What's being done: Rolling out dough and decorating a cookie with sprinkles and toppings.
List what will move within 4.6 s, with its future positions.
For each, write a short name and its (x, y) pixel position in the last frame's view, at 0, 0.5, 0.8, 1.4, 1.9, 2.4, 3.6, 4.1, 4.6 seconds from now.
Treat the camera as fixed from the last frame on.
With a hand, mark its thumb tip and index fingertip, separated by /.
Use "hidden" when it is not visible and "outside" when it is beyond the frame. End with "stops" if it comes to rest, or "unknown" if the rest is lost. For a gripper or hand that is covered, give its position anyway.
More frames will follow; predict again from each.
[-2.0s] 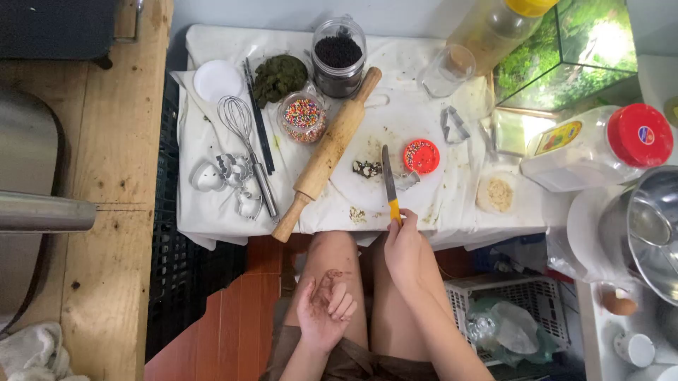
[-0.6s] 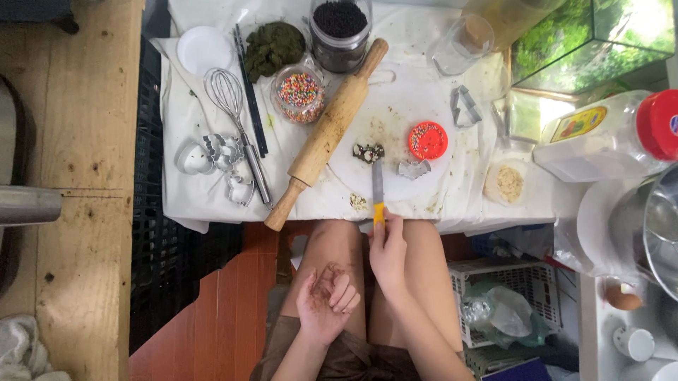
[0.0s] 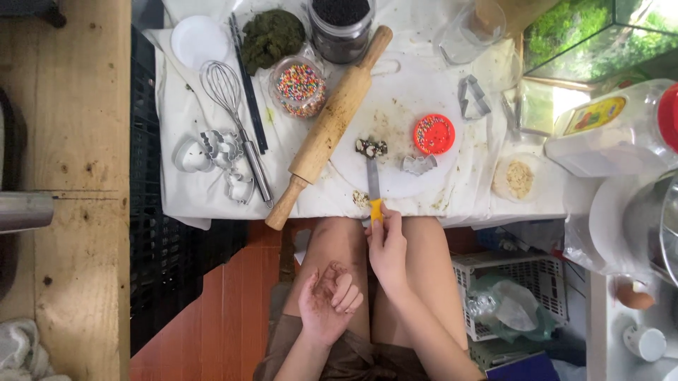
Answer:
yellow-handled knife: (374, 190) (370, 191) (368, 193) (364, 194) (368, 192) (364, 200) (386, 153) (379, 143) (377, 151)
left hand: (316, 271)/(340, 268) (316, 269)/(342, 269) (316, 269)/(340, 269) (315, 268)/(337, 274) (325, 188)/(343, 175) (330, 151)/(358, 151) (360, 151)/(366, 139) (365, 152)/(367, 138) (366, 153)/(367, 139)
right hand: (376, 220)/(381, 205) (373, 218)/(375, 206) (372, 221)/(374, 208) (368, 225)/(369, 208) (373, 224)/(374, 209) (372, 230)/(371, 214) (386, 196)/(395, 162) (383, 172)/(386, 148) (380, 160)/(379, 153)

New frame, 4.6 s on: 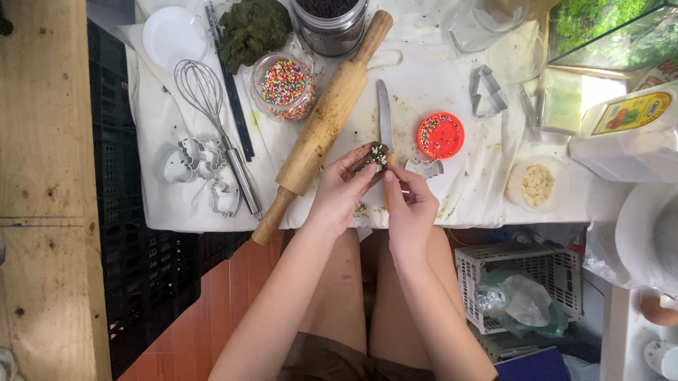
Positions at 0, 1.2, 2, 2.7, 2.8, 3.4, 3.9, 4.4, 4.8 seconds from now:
dark cookie with toppings: (376, 156) (386, 153) (445, 99) (439, 96) stops
left hand: (373, 166)/(375, 146) (381, 164)/(386, 145) (447, 84)/(446, 97) (458, 65)/(457, 44) (457, 56)/(455, 37) (162, 121)/(149, 87) (260, 177)/(254, 161) (277, 26)/(241, 13) (272, 36)/(247, 28)
right hand: (389, 175)/(388, 165) (400, 186)/(403, 168) (456, 260)/(451, 250) (465, 259)/(456, 250) (465, 260)/(457, 251) (450, 247)/(453, 245) (440, 247)/(442, 245) (448, 252)/(447, 252) (448, 252)/(445, 252)

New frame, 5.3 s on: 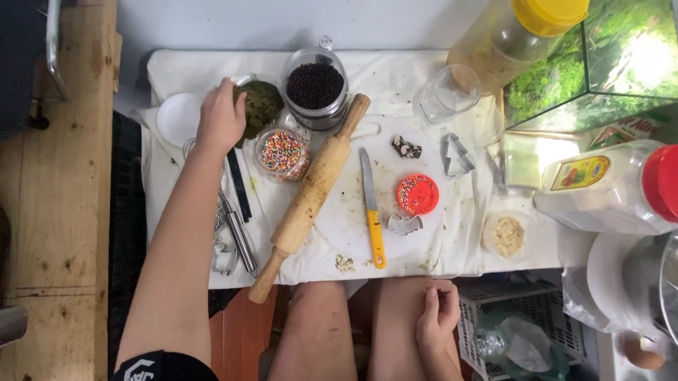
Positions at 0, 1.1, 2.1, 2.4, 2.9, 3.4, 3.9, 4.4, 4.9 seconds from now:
small piece of green dough: (239, 104) (354, 284) (317, 316) (333, 303) (334, 282) (323, 287) (327, 287) (326, 282) (331, 282)
left hand: (243, 94)/(234, 90) (355, 281)/(361, 275) (329, 330)/(326, 305) (346, 292)/(351, 300) (332, 285)/(330, 271) (334, 284)/(331, 277) (332, 281)/(339, 283) (334, 276)/(339, 275) (336, 273)/(341, 271)
right hand: (433, 288)/(430, 288) (375, 324)/(390, 286) (355, 188)/(364, 178) (338, 160)/(345, 148) (317, 172)/(321, 159) (316, 189)/(318, 175) (275, 153)/(272, 147) (237, 102)/(237, 88) (207, 136)/(203, 112)

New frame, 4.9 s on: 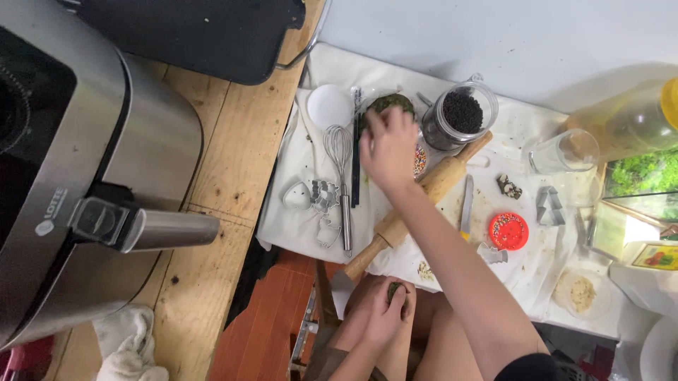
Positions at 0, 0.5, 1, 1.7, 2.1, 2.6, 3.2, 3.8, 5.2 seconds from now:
wooden rolling pin: (422, 201) (422, 201) (422, 201) (422, 201) (422, 201) (422, 201) (422, 201) (420, 210) (527, 267)
small metal cookie cutter: (492, 254) (492, 254) (495, 267) (549, 258) (542, 253) stops
tree-shaped metal cookie cutter: (549, 207) (549, 207) (549, 207) (549, 207) (549, 207) (551, 214) (385, 260) (362, 200) (362, 200)
small piece of green dough: (396, 294) (395, 293) (392, 297) (394, 296) (399, 305) (400, 310) hidden hidden hidden
left hand: (404, 288)/(408, 288) (400, 286)/(405, 286) (397, 288)/(402, 293) (398, 290)/(401, 293) (396, 297)/(404, 298) (401, 301)/(408, 309) (394, 292)/(397, 286) (382, 298)/(387, 286) (417, 285)/(429, 278)
right hand: (370, 132)/(375, 112) (397, 242)/(404, 232) (474, 278)/(486, 266) (550, 270)/(557, 262) (455, 275)/(479, 254) (532, 234)/(562, 216) (376, 260)/(386, 248) (359, 246)/(396, 212) (505, 336)/(550, 305)

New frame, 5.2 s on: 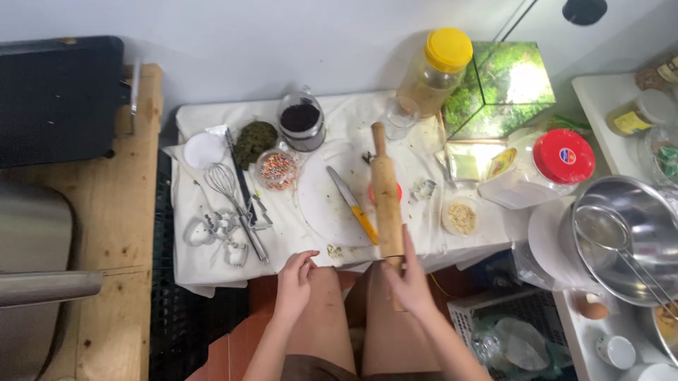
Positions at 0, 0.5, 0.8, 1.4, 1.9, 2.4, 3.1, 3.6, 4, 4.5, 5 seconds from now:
yellow-handled knife: (353, 205) (353, 205) (353, 205) (349, 211) (336, 208) (299, 211) (287, 202) (283, 198) stops
wooden rolling pin: (388, 208) (431, 241) (443, 222) (445, 197) stops
red lid with sprinkles: (373, 194) (373, 194) (373, 194) (373, 194) (373, 194) (373, 194) (381, 196) (401, 167) (403, 167) (398, 165) (398, 165)
left hand: (307, 263)/(316, 253) (359, 251)/(352, 248) (371, 247)/(354, 252) (374, 238)/(353, 245) (356, 238)/(346, 246) (307, 244)/(294, 249) (290, 239)/(273, 243) (297, 256)/(293, 251) (304, 270)/(301, 266) (304, 279)/(299, 273) (298, 270)/(288, 252)
right hand: (387, 268)/(408, 227) (438, 302)/(456, 260) (424, 272)/(455, 244) (411, 226)/(449, 216) (402, 231)/(447, 216) (395, 231)/(441, 212) (372, 207)/(389, 168) (393, 180)/(415, 141) (396, 180)/(423, 142) (422, 193)/(466, 169) (426, 193)/(458, 163)

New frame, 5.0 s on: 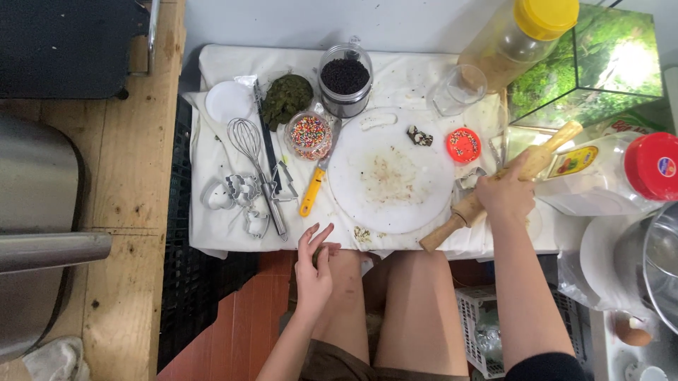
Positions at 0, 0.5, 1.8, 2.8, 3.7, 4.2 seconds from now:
wooden rolling pin: (502, 184) (511, 204) (383, 192) (376, 173) (384, 197) (383, 200)
small piece of green dough: hidden (358, 216) hidden hidden hidden (371, 184)
left hand: (324, 248)/(315, 225) (363, 218)/(359, 192) (364, 209)/(361, 177) (358, 165)/(350, 134) (350, 217)/(356, 186) (356, 220)/(347, 185)
right hand: (482, 179)/(533, 150) (493, 199)/(549, 167) (391, 210)/(371, 176) (372, 161)/(372, 147) (379, 199)/(377, 171) (370, 182)/(371, 178)

